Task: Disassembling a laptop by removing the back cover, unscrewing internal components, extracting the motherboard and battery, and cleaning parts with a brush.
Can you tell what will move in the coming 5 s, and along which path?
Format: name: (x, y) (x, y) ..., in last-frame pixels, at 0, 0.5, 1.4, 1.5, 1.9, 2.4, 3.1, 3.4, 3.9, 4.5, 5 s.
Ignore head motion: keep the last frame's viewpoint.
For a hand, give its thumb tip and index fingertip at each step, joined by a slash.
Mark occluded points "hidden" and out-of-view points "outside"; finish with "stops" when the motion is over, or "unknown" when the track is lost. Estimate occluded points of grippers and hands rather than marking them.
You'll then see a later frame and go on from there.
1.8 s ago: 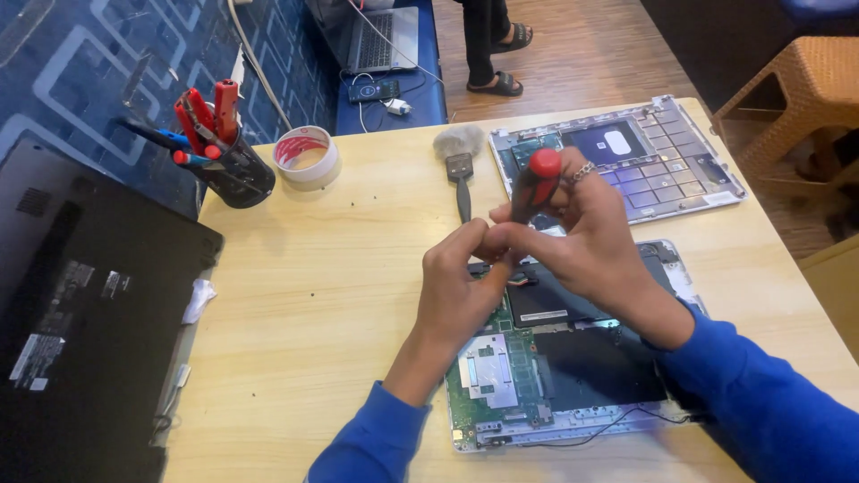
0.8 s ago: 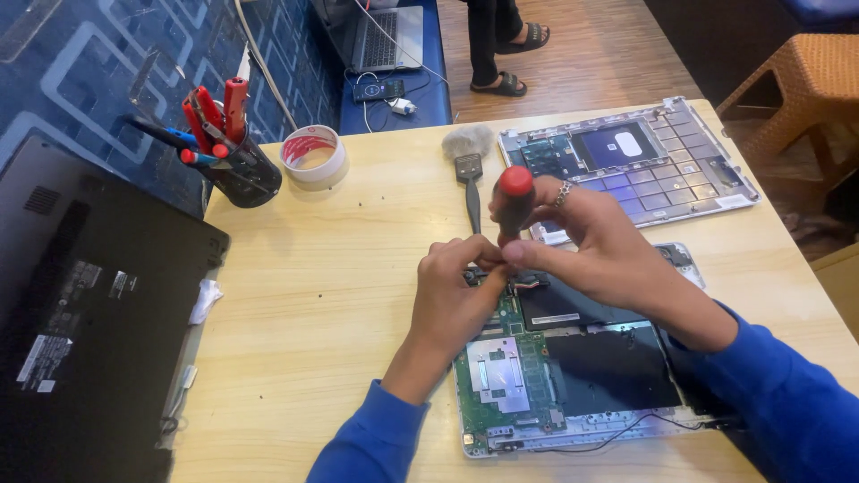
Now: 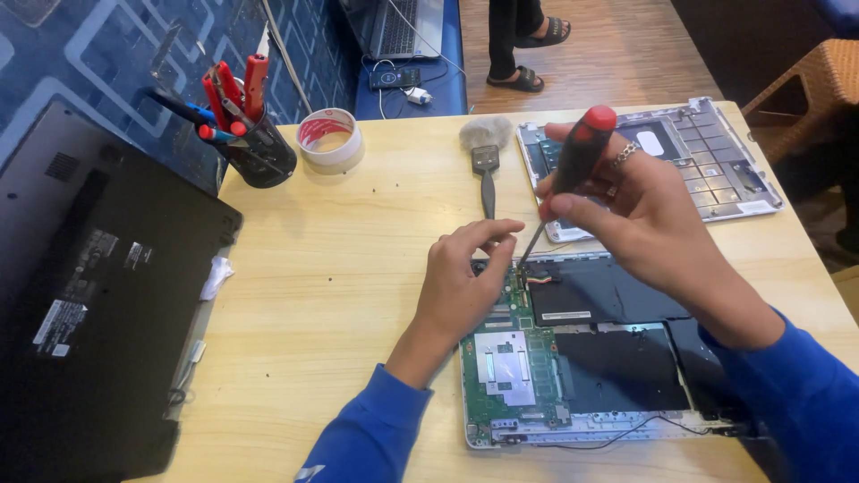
red and black screwdriver: (564, 181) (600, 157) (582, 176) (581, 175) (576, 174) (573, 174) (573, 166) (573, 165) (575, 168) (572, 169) (567, 174)
left hand: (510, 240)/(524, 227) (518, 269)/(518, 267) (514, 269)/(516, 266) (519, 267)/(514, 263) (521, 267)/(522, 265) (524, 262)/(514, 263) (520, 274)/(513, 263) (516, 269)/(510, 267) (520, 268)/(515, 266) (519, 264)/(513, 256) (515, 282)/(521, 265)
right hand: (553, 208)/(547, 136) (585, 172)/(590, 107) (567, 192)/(572, 138) (564, 192)/(571, 140) (565, 190)/(569, 156) (559, 191)/(564, 153) (558, 186)/(566, 150) (558, 184)/(562, 151) (562, 181)/(564, 145) (559, 182)/(561, 143) (554, 191)/(565, 167)

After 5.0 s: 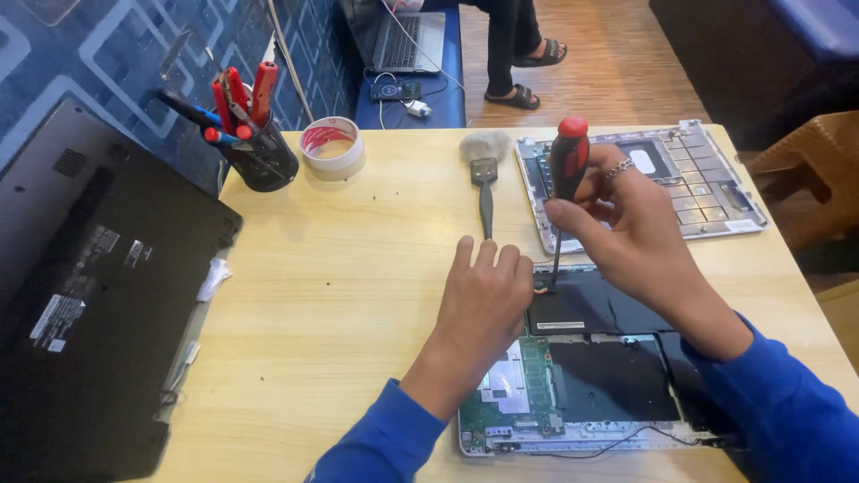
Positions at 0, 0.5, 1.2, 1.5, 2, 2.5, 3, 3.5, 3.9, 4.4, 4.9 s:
red and black screwdriver: (564, 190) (567, 189) (578, 187) (572, 189) (586, 178) (585, 176) (593, 173) (592, 176) (601, 172) (756, 199) (775, 282)
left hand: (511, 295)/(518, 278) (525, 286)/(509, 273) (490, 260)/(485, 273) (492, 263)/(491, 274) (498, 269)/(502, 270) (502, 268)/(504, 270) (515, 273)/(516, 275) (494, 266)/(495, 268) (513, 293)/(513, 288) (485, 257)/(481, 257) (308, 278)/(312, 285)
right hand: (551, 207)/(562, 184) (553, 205)/(557, 168) (556, 197)/(582, 161) (548, 201)/(573, 160) (566, 185)/(591, 150) (568, 180)/(593, 149) (578, 176)/(600, 141) (578, 177)/(596, 149) (589, 170)/(605, 141) (780, 166)/(775, 157) (755, 215)/(750, 220)

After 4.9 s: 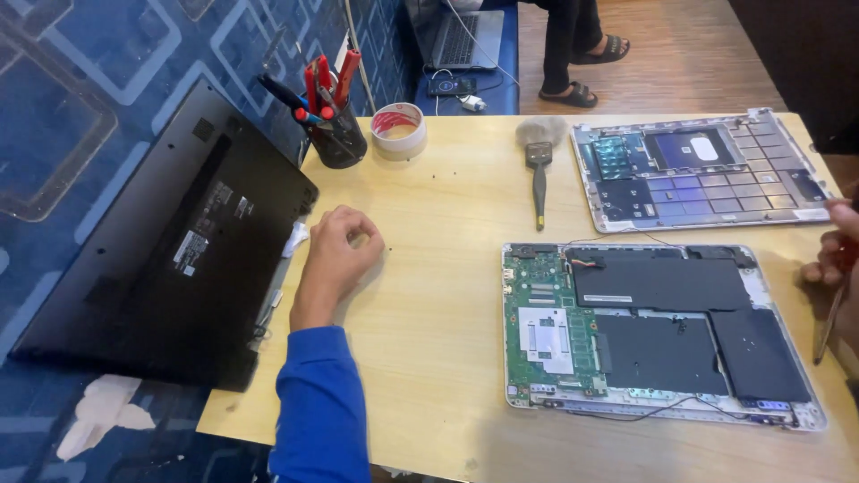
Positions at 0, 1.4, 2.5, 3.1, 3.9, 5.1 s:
red and black screwdriver: (846, 268) (803, 249) (750, 271) (751, 272) (741, 274) (743, 275)
green motherboard: (549, 329) (549, 329) (549, 329) (550, 318) (446, 269) (332, 320)
left hand: (374, 238)/(377, 246) (383, 244)/(385, 238) (522, 274)/(527, 244) (594, 352)/(604, 329) (420, 235)/(433, 243) (370, 342)/(347, 275)
right hand: (827, 198)/(822, 205) (766, 225)/(769, 219) (714, 264)/(729, 235) (713, 263)/(723, 240) (703, 264)/(717, 250) (708, 266)/(713, 245)

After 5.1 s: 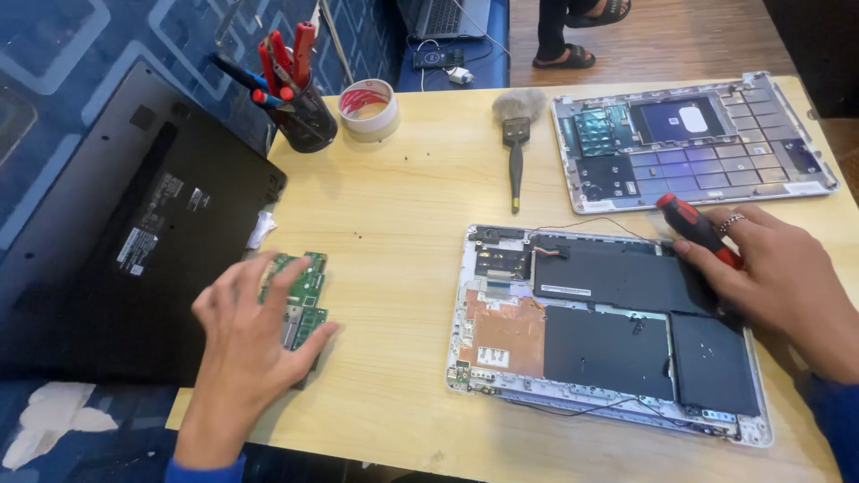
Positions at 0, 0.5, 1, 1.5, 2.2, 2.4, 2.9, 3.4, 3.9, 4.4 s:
red and black screwdriver: (721, 254) (719, 251) (723, 253) (721, 251) (721, 253) (719, 253) (724, 252) outside outside (846, 232)
green motherboard: (291, 311) (299, 297) (295, 294) (278, 283) (311, 274) (301, 273) stops
left hand: (333, 332)/(306, 265) (338, 318)/(297, 272) (280, 283)/(264, 254) (286, 315)/(272, 283) (282, 292)/(254, 272) (266, 285)/(247, 267) (535, 251)/(531, 238) (564, 262)/(563, 235) (501, 233)/(529, 202) (604, 313)/(592, 235)
right hand: (684, 245)/(692, 223) (683, 247)/(691, 219) (682, 247)/(695, 220) (684, 249)/(695, 220) (685, 248)/(695, 223) (682, 248)/(693, 221) (678, 248)/(687, 212) outside/(805, 188) outside/(832, 215) (853, 222)/(809, 218)

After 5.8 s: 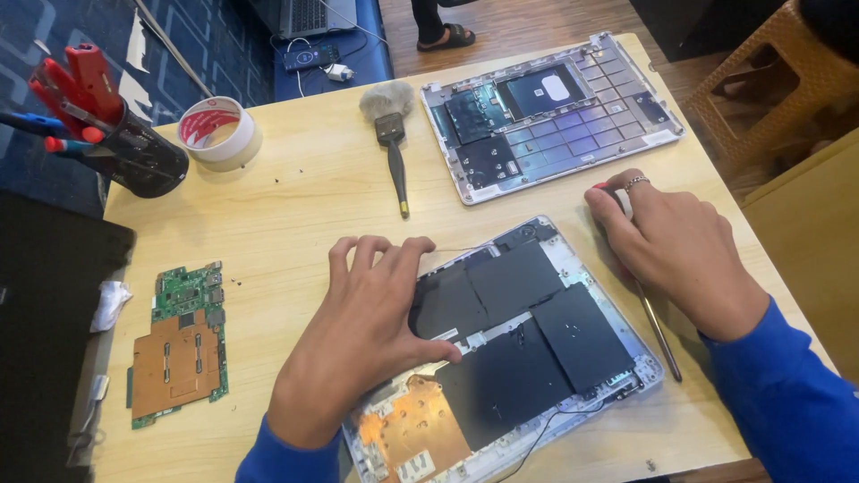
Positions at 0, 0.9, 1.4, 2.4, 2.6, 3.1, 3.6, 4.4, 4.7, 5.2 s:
red and black screwdriver: (636, 268) (600, 272) stops
black L-shaped laptop battery: (499, 287) (454, 235) (339, 176) (265, 253) (326, 271) (420, 272) (402, 266) (361, 251) (387, 258) (403, 267)
black-handled brush with gray bristles: (391, 134) (391, 134) (390, 129) (389, 112) (434, 276) (472, 355) (547, 245) (473, 313) (483, 348) (480, 324)
open silver laptop chassis: (494, 354) (474, 373) stops
left hand: (465, 363)/(429, 250) (365, 253)/(317, 236) (216, 203)/(183, 167) (139, 201)/(171, 183) (217, 195)/(228, 176) (434, 210)/(389, 148) (334, 197)/(434, 188) (277, 212)/(362, 175) (332, 210)/(417, 197) (359, 217)/(434, 213)
right hand: (596, 189)/(612, 195) (607, 175)/(607, 165) (601, 172)/(607, 157) (361, 109)/(376, 100) (378, 320)/(377, 272) (422, 412)/(426, 342) (532, 203)/(509, 228) (429, 334)/(440, 315) (435, 357)/(447, 329) (438, 326)/(448, 297)

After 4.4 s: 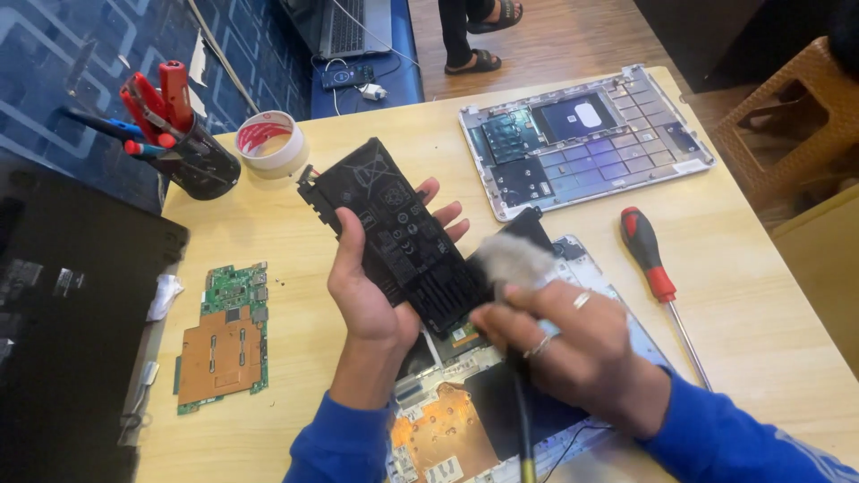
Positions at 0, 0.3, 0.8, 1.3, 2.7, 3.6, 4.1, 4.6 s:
black L-shaped laptop battery: (413, 252) (434, 261) (446, 270) (464, 265) (477, 247) (496, 276) (488, 297) (494, 286)
black-handled brush with gray bristles: (515, 315) (528, 346) (522, 326) (556, 255) (588, 245) (518, 306) (510, 265) (555, 242)
left hand: (343, 212)/(415, 184) (388, 213)/(463, 206) (409, 222)/(476, 222) (406, 208)/(474, 205) (462, 225)/(479, 217) (439, 223)/(484, 275) (436, 222)/(527, 221) (440, 223)/(542, 273)
right hand: (476, 330)/(487, 313) (485, 350)/(498, 324) (484, 324)/(496, 297) (544, 240)/(540, 266) (575, 222)/(564, 239) (458, 308)/(480, 309) (459, 246)/(491, 250) (511, 235)/(530, 237)

